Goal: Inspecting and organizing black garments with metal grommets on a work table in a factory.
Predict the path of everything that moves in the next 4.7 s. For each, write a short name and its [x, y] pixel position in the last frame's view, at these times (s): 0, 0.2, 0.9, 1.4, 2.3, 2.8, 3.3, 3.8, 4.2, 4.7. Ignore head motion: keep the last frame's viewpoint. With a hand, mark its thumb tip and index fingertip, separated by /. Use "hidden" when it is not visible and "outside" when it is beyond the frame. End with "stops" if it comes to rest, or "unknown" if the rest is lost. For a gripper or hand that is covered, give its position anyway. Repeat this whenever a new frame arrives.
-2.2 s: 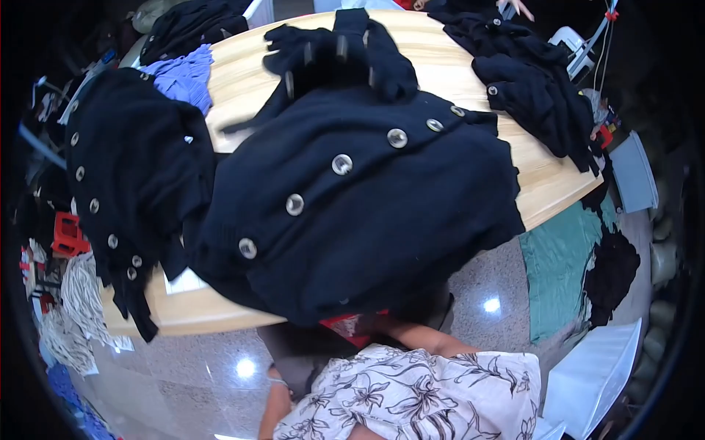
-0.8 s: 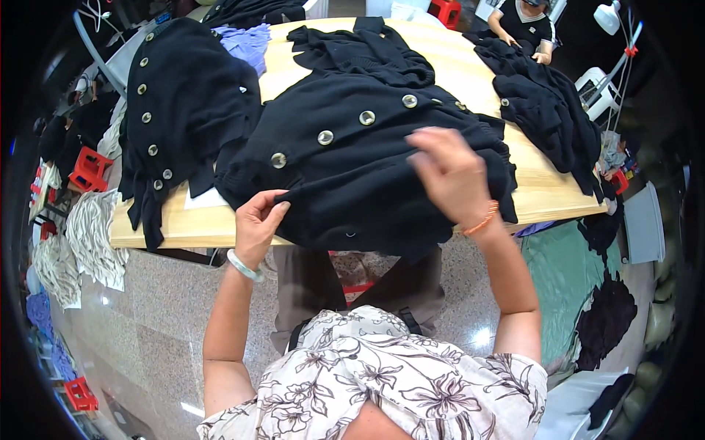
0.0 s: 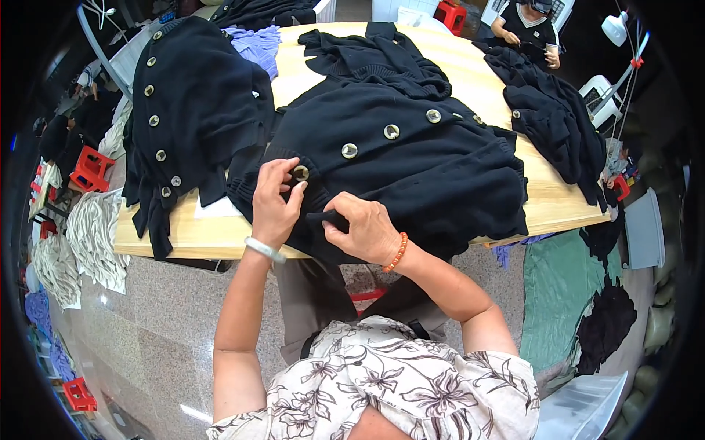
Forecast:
black buttoned cardigan: [380, 181] [381, 177] [398, 172] [387, 174] [381, 167] [379, 171] [378, 172] [383, 175] [384, 172] [388, 174]
left hand: [301, 183]/[301, 169] [311, 186]/[311, 185] [320, 208]/[321, 187] [303, 192]/[310, 187] [353, 166]/[351, 168] [344, 187]/[352, 176] [337, 178]/[344, 173] [329, 418]/[451, 343] unknown
right hand: [329, 221]/[333, 211] [323, 216]/[324, 207] [331, 203]/[325, 185] [328, 201]/[322, 191] [359, 190]/[359, 185] [354, 186]/[361, 177] [367, 182]/[359, 177] [374, 186]/[378, 171] [381, 187]/[384, 175] [391, 187]/[392, 177]

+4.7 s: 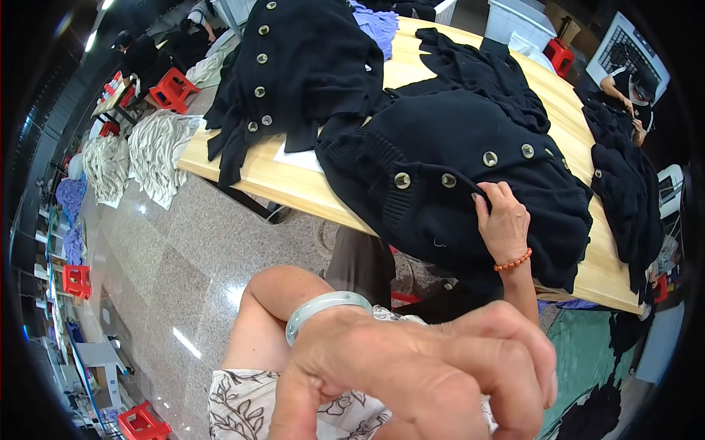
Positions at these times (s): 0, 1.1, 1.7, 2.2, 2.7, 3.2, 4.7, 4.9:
black buttoned cardigan: [468, 187] [496, 176] [502, 185] [492, 193] [489, 197] [504, 193] [503, 194] [512, 190]
left hand: outside [486, 166]/[485, 163] [486, 191]/[496, 174] [472, 172]/[484, 171] [430, 197]/[433, 192] [493, 181]/[494, 176] [488, 182]/[487, 174] [514, 171]/[522, 160]
right hand: [477, 194]/[481, 185] [492, 187]/[493, 185] [486, 195]/[499, 177] [499, 190]/[495, 179] [487, 225]/[493, 221] [497, 207]/[499, 201] [523, 210]/[531, 208] [539, 214]/[538, 210]

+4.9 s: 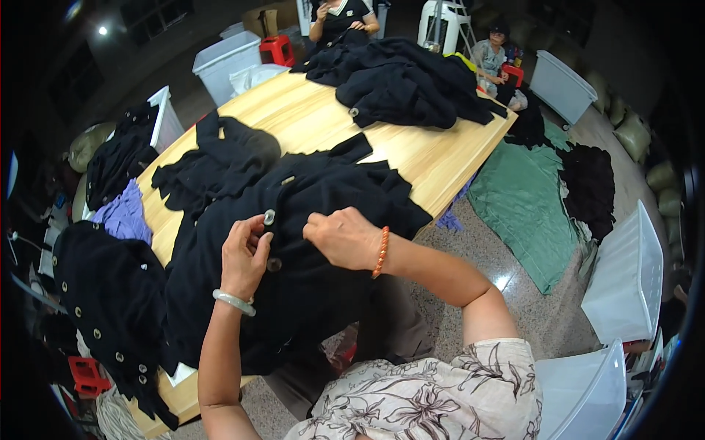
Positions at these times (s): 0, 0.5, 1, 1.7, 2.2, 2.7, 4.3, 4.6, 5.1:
black buttoned cardigan: [281, 253] [281, 251] [283, 263] [284, 270] [296, 270] [281, 274] [304, 271] [280, 292] [479, 267]
left hand: [268, 238]/[264, 223] [280, 227]/[274, 220] [305, 278]/[304, 269] [291, 291]/[302, 278] [302, 264]/[298, 251] [324, 236]/[322, 234] [260, 300]/[252, 265] [254, 313]/[233, 286] [408, 332]/[351, 230]
right hand: [319, 237]/[316, 235] [305, 240]/[304, 235] [319, 289]/[307, 263] [325, 283]/[315, 277] [352, 267]/[352, 260] [343, 261]/[338, 249] [391, 294]/[386, 277] [384, 298]/[376, 216] [484, 275]/[477, 232]

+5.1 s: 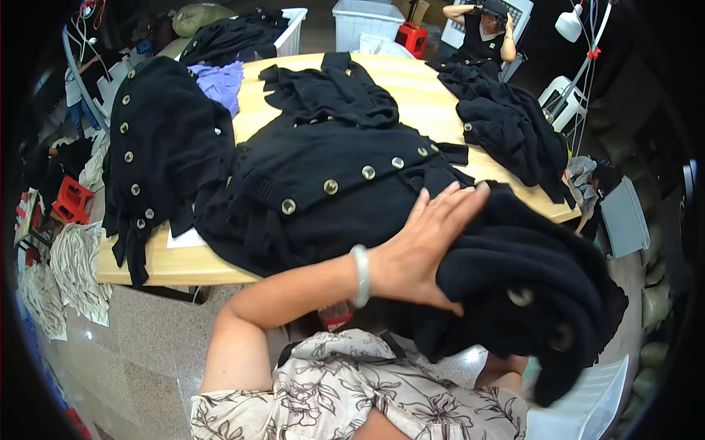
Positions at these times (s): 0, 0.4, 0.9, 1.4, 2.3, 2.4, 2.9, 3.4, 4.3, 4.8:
black buttoned cardigan: [518, 286] [505, 264] [475, 302] [377, 70] hidden hidden hidden hidden hidden hidden
black buttoned cardigan: [342, 198] [342, 198] [342, 198] [342, 198] [346, 212] [343, 208] [337, 171] [331, 182] [349, 187] [340, 189]
left hand: [455, 300]/[482, 189] [481, 246]/[491, 252] [395, 284]/[390, 275] [318, 205]/[307, 177] [286, 193]/[287, 179] [279, 184]/[275, 174] [232, 126]/[242, 115] [284, 201]/[275, 176] [280, 178]/[278, 171] [272, 196]/[270, 192]
right hand: [504, 306]/[517, 270] [513, 325]/[536, 276] [500, 331]/[509, 284] outside [395, 177]/[394, 145] [393, 173]/[385, 144] [423, 89]/[410, 74] [374, 154]/[366, 137] [442, 135]/[446, 116] [286, 205]/[289, 192]

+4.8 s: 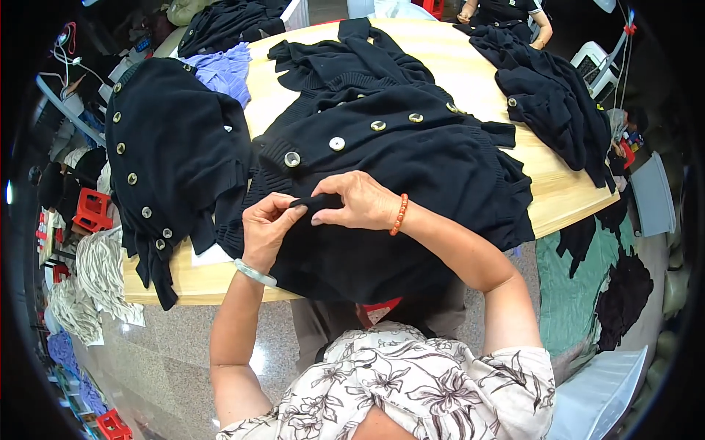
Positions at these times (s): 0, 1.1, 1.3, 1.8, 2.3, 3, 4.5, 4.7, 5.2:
black buttoned cardigan: [380, 192] [382, 192] [390, 193] [398, 190] [386, 192] [394, 191] [393, 190] [394, 189] [409, 196]
left hand: [301, 208]/[298, 203] [294, 164]/[286, 161] [321, 180]/[317, 180] [313, 210]/[317, 189] [296, 189]/[301, 183] [341, 161]/[338, 153] [377, 140]/[379, 132] [384, 148]/[382, 141] [379, 163]/[381, 157]
right hand: [318, 218]/[320, 200] [326, 208]/[325, 197] [327, 208]/[327, 196] [322, 210]/[323, 189] [327, 201]/[323, 190] [352, 181]/[357, 177] [395, 170]/[396, 164] [395, 174]/[397, 164] [383, 184]/[391, 163]

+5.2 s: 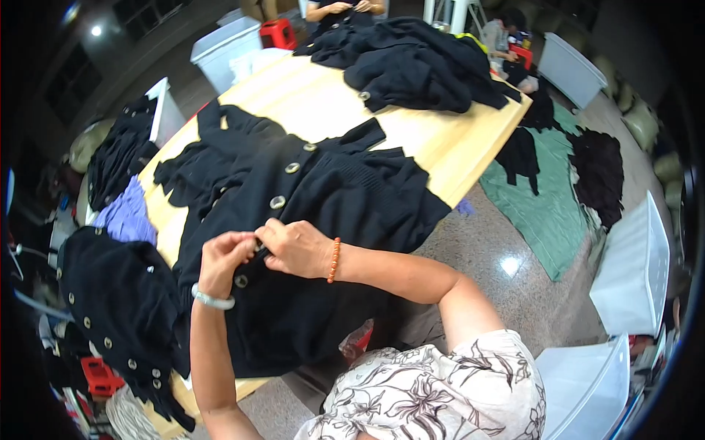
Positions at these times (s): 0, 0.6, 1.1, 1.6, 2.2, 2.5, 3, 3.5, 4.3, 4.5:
black buttoned cardigan: [297, 253] [293, 266] [289, 267] [287, 264] [286, 269] [292, 268] [312, 254] [316, 241] [301, 260] [301, 260]
left hand: [253, 244]/[254, 236] [252, 271]/[253, 267] [273, 252]/[271, 239] [276, 244]/[275, 245] [274, 264]/[276, 254] [274, 265]/[270, 261] [289, 220]/[287, 216] [289, 221]/[289, 221] [298, 240]/[302, 233] [300, 239]/[295, 235]
right hand: [268, 258]/[264, 237] [276, 275]/[275, 266] [289, 270]/[286, 263] [294, 264]/[285, 245] [300, 256]/[291, 250] [302, 263]/[303, 252] [310, 233]/[309, 228] [303, 235]/[303, 220] [326, 231]/[318, 227] [328, 231]/[332, 219]

